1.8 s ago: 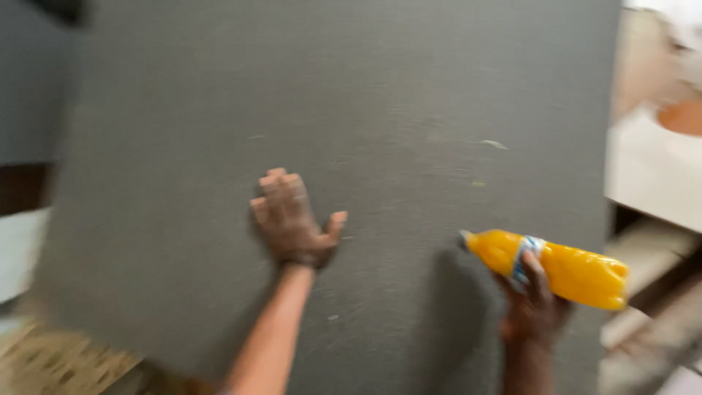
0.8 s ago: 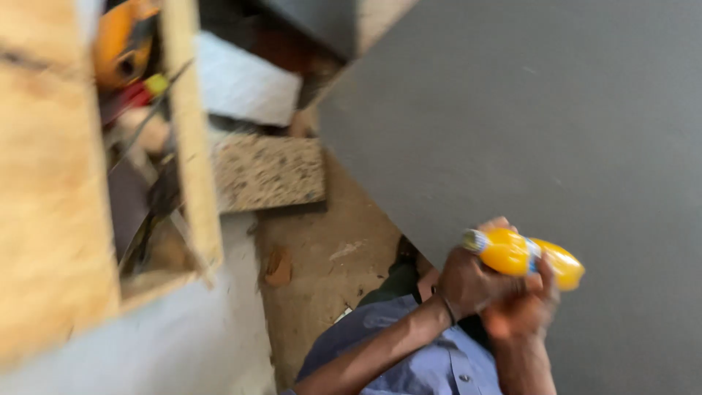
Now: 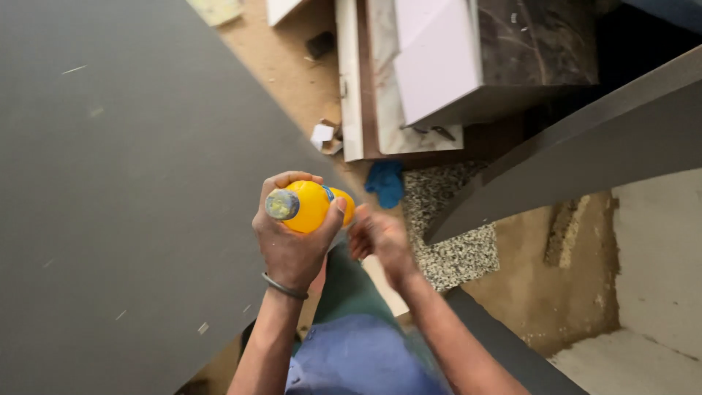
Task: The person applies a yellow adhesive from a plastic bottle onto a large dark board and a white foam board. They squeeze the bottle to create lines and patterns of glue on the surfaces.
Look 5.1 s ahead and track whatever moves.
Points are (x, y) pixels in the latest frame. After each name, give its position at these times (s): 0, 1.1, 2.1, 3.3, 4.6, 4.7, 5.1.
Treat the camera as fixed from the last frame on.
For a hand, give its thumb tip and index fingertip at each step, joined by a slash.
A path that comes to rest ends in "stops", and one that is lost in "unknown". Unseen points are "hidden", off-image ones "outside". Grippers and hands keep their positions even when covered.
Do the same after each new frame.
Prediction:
plastic bottle of yellow glue: (311, 206) (384, 150) (208, 278) (228, 286) (216, 374) (220, 374) (227, 358)
blue-handled scissors: hidden hidden (338, 243) (371, 223) (215, 276) (211, 283) (238, 260)
left hand: (343, 199)/(304, 175) (412, 145)/(385, 128) (241, 259)/(194, 244) (276, 278)/(260, 252) (246, 331)/(227, 328) (249, 330)/(227, 327) (256, 312)/(246, 311)
right hand: (363, 206)/(352, 235) (422, 180)/(425, 186) (295, 160)/(303, 188) (290, 274)/(301, 257) (199, 355)/(211, 339) (200, 360)/(210, 344) (226, 338)/(244, 318)

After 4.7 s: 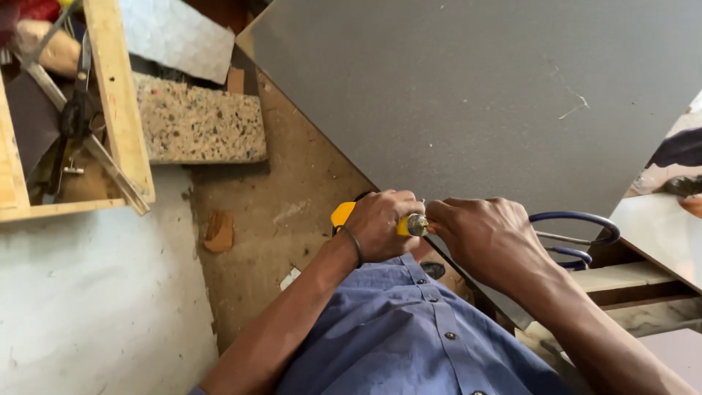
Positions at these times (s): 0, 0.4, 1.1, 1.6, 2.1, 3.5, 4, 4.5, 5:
plastic bottle of yellow glue: (375, 221) (385, 224) (394, 210) (394, 204) (391, 175) (396, 186) (405, 186) (413, 185) (407, 192)
blue-handled scissors: (516, 233) (533, 250) (500, 279) (540, 253) (495, 244) (550, 229) (509, 254) (550, 241) (514, 260)
left hand: (416, 242)/(416, 225) (428, 245)/(429, 239) (445, 224)/(439, 228) (439, 222)/(439, 223) (449, 172)/(442, 173) (441, 204)/(447, 194) (454, 189)/(455, 180) (460, 199)/(465, 189) (447, 211)/(457, 198)
right hand: (438, 221)/(440, 225) (447, 236)/(458, 247) (453, 236)/(463, 252) (454, 224)/(461, 226) (453, 199)/(462, 216) (466, 197)/(464, 206) (466, 213)/(461, 217) (472, 206)/(476, 210) (462, 217)/(457, 220)

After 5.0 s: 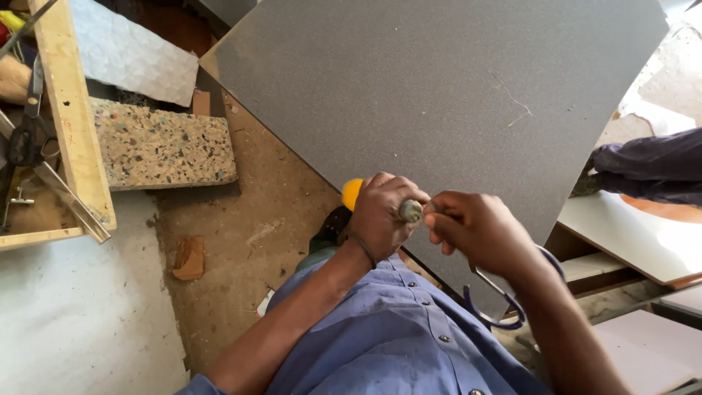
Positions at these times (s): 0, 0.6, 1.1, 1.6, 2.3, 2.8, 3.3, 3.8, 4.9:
plastic bottle of yellow glue: (378, 202) (399, 210) (390, 206) (380, 203) (376, 200) (388, 211) (424, 223) (420, 226) (467, 289)
blue-handled scissors: (480, 258) (519, 252) (521, 254) (516, 274) (476, 290) (513, 281) (517, 283) (485, 273) outside
left hand: (417, 218)/(425, 204) (435, 220)/(438, 211) (425, 229)/(435, 214) (418, 229)/(428, 221) (423, 228)/(426, 225) (431, 246)/(430, 238) (456, 241)/(456, 234) (449, 241)/(451, 237) (490, 304)/(492, 302)
right hand: (430, 222)/(426, 225) (447, 224)/(452, 229) (442, 228)/(449, 236) (440, 237)/(441, 238) (438, 249)/(434, 252) (448, 243)/(442, 246) (453, 244)/(453, 241) (503, 253)/(501, 243) outside

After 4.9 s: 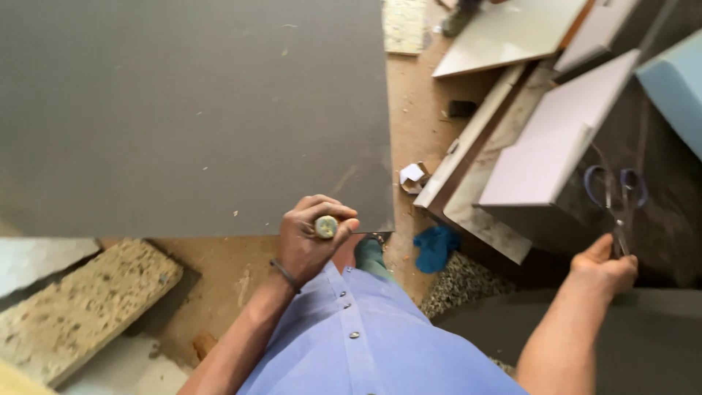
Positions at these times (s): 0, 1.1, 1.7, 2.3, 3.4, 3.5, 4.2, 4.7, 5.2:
plastic bottle of yellow glue: (324, 227) (228, 214) (276, 93) (294, 62) outside outside (464, 21) (290, 58) (428, 93)
left hand: (356, 221)/(354, 218) (236, 255)/(228, 202) (200, 185)/(161, 168) (201, 129)/(154, 104) (187, 124)/(147, 102) (186, 126)/(147, 105) (184, 123)/(146, 102) (187, 126)/(147, 104) (182, 122)/(145, 104)
right hand: (635, 255)/(630, 249) (256, 189)/(242, 193) (259, 96)/(281, 82) (280, 62)/(296, 52) (318, 15)/outside (246, 0)/outside (451, 33)/(451, 22) (287, 66)/(285, 54) (411, 105)/(429, 96)

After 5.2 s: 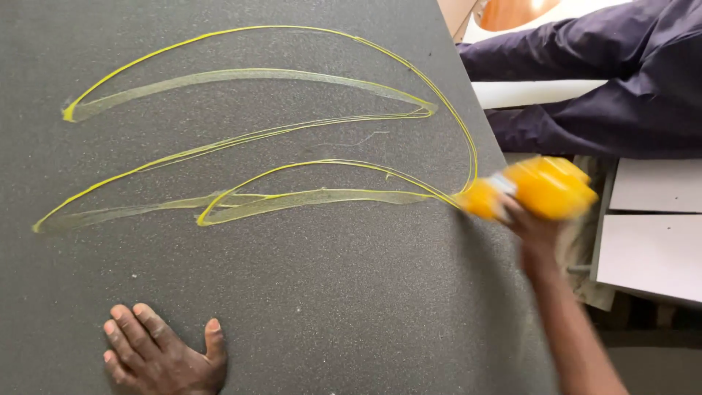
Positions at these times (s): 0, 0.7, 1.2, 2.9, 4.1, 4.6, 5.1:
plastic bottle of yellow glue: (529, 190) (564, 211) (275, 208) (311, 383) outside outside (189, 295)
left hand: (212, 319)/(136, 306) (209, 318)/(132, 306) (190, 313)/(119, 304) outside outside outside outside
right hand: (510, 208)/(525, 190) (535, 223)/(543, 209) (264, 217)/(282, 203) (310, 394)/(322, 367) outside/(516, 376) outside (159, 312)/(174, 276)

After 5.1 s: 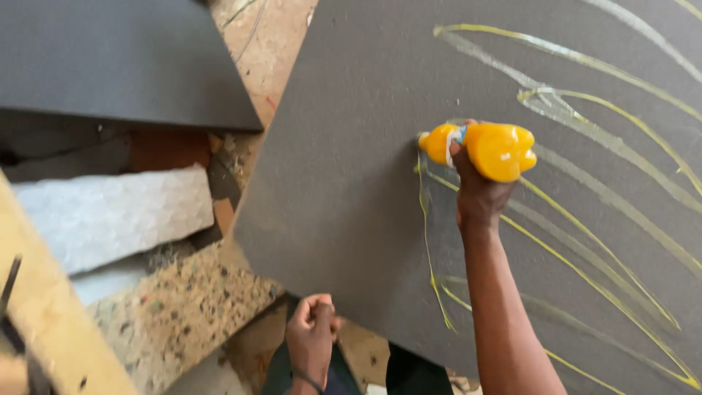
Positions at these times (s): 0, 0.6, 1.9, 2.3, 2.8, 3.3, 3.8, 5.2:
plastic bottle of yellow glue: (480, 149) (388, 220) (376, 308) (330, 318) outside (308, 204) (273, 253) outside
left hand: (325, 298)/(332, 301) (294, 196)/(291, 182) (252, 191)/(244, 209) (196, 202)/(218, 214) (171, 192)/(225, 207) (155, 197)/(233, 213) (159, 204)/(234, 224) (330, 297)/(338, 282)
right hand: (454, 146)/(479, 130) (365, 210)/(390, 193) (361, 297)/(383, 285) (317, 312)/(337, 290) outside (268, 199)/(299, 193) (243, 263)/(262, 231) outside

